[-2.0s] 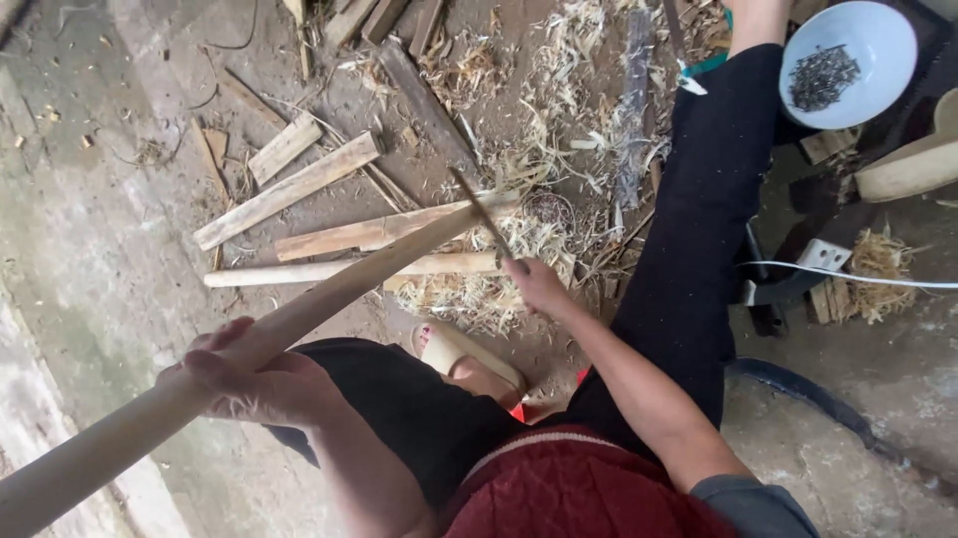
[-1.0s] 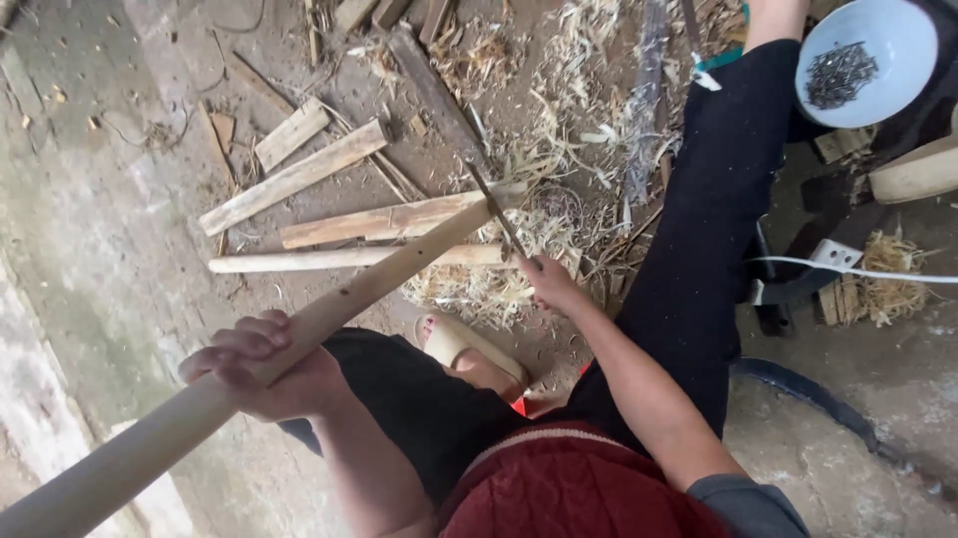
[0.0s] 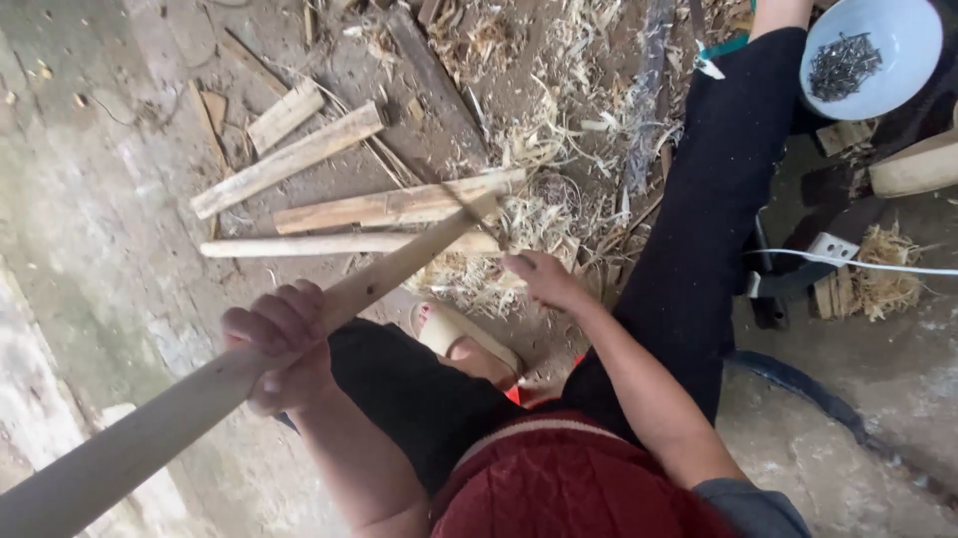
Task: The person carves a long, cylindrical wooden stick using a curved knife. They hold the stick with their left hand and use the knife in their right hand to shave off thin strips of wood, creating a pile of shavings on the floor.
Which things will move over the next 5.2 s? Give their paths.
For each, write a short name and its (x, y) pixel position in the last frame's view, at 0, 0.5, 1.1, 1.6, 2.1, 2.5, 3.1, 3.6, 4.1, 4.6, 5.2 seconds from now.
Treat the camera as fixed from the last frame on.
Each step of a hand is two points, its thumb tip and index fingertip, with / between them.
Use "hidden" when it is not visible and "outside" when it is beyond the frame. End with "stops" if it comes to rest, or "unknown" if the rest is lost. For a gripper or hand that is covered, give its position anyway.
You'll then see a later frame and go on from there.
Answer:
long cylindrical wooden stick: (262, 359) (247, 340) (253, 341) (264, 362) (266, 346) (285, 351) (254, 323) (234, 337) (237, 359) (231, 358) (230, 347)
long dark carving knife: (482, 224) (441, 214) (486, 229) (471, 199) (502, 204) (502, 206) (443, 221) (486, 216) (431, 226) (477, 211) (485, 210)
left hand: (276, 384)/(272, 358) (223, 375)/(236, 333) (249, 356)/(267, 321) (204, 404)/(242, 363) (202, 391)/(228, 342) (225, 389)/(250, 341) (208, 359)/(245, 300) (207, 364)/(218, 304) (233, 348)/(240, 316) (237, 358)/(207, 322) (246, 345)/(204, 327)
right hand: (507, 263)/(516, 271) (493, 266)/(505, 281) (507, 264)/(514, 276) (497, 255)/(508, 280) (516, 247)/(526, 272) (519, 253)/(519, 267) (488, 269)/(499, 279) (505, 260)/(510, 281) (478, 274)/(489, 270) (505, 257)/(508, 268) (510, 257)/(517, 268)

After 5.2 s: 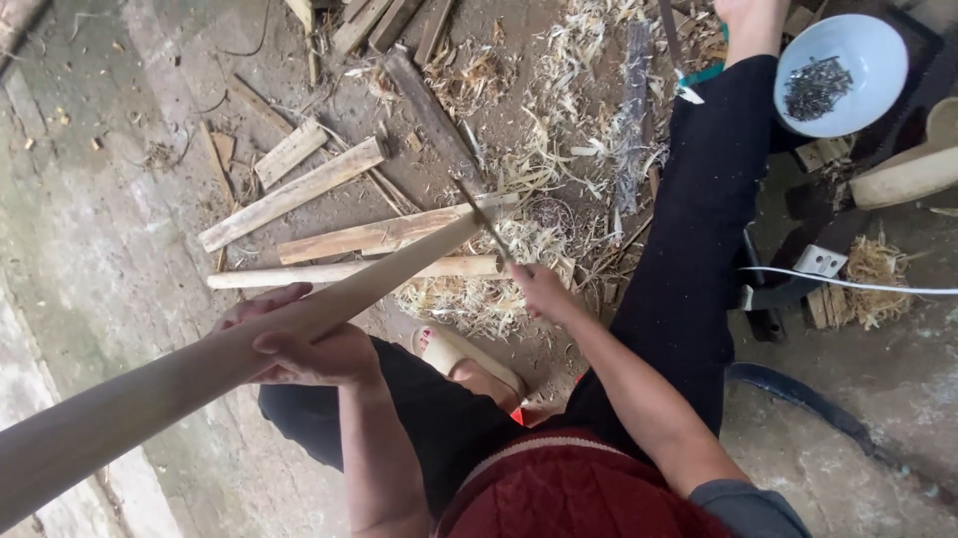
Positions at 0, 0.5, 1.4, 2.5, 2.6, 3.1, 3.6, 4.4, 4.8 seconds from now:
long cylindrical wooden stick: (242, 347) (248, 341) (261, 328) (246, 331) (241, 341) (254, 364) (250, 356) (256, 369) (268, 360)
long dark carving knife: (486, 226) (457, 231) (463, 235) (499, 240) (499, 236) (491, 223) (485, 226) stops
left hand: (258, 344)/(218, 327) (246, 351)/(223, 313) (226, 309)/(212, 310) (211, 339)/(214, 309) (211, 361)/(212, 315) (224, 407)/(227, 345) (218, 404)/(216, 343) (201, 372)/(233, 352) (203, 348)/(221, 352)
right hand: (511, 271)/(517, 282) (498, 277)/(501, 290) (500, 276)/(504, 286) (514, 262)/(520, 282) (514, 259)/(522, 282) (503, 272)/(507, 285) (501, 272)/(514, 289) (499, 269)/(510, 282) (488, 269)/(504, 273)

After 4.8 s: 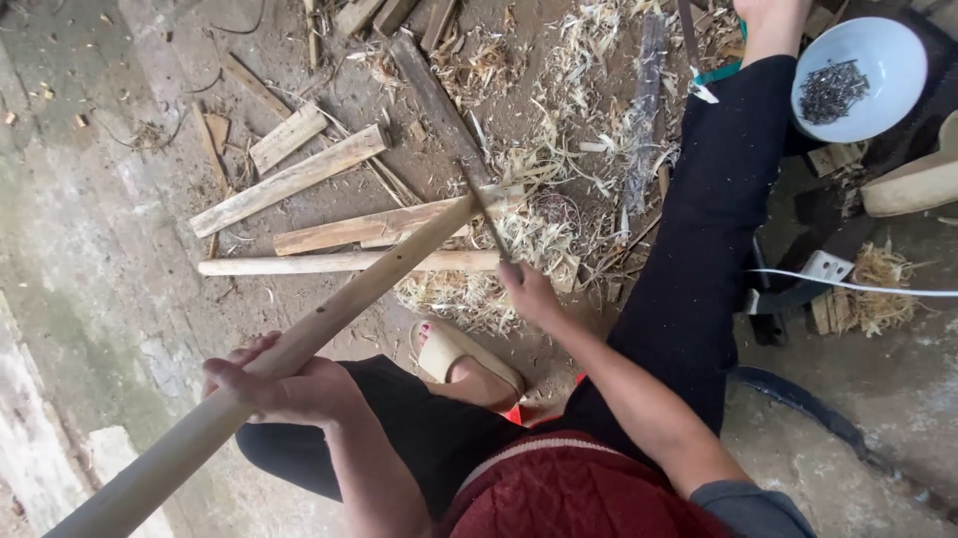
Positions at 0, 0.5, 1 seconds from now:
long cylindrical wooden stick: (269, 369) (260, 371) (266, 403)
long dark carving knife: (488, 220) (442, 241) (510, 210)
left hand: (202, 358)/(221, 361) (232, 361)/(234, 366) (316, 396)/(293, 378)
right hand: (492, 271)/(507, 275) (476, 300)/(495, 304) (521, 258)/(528, 273)

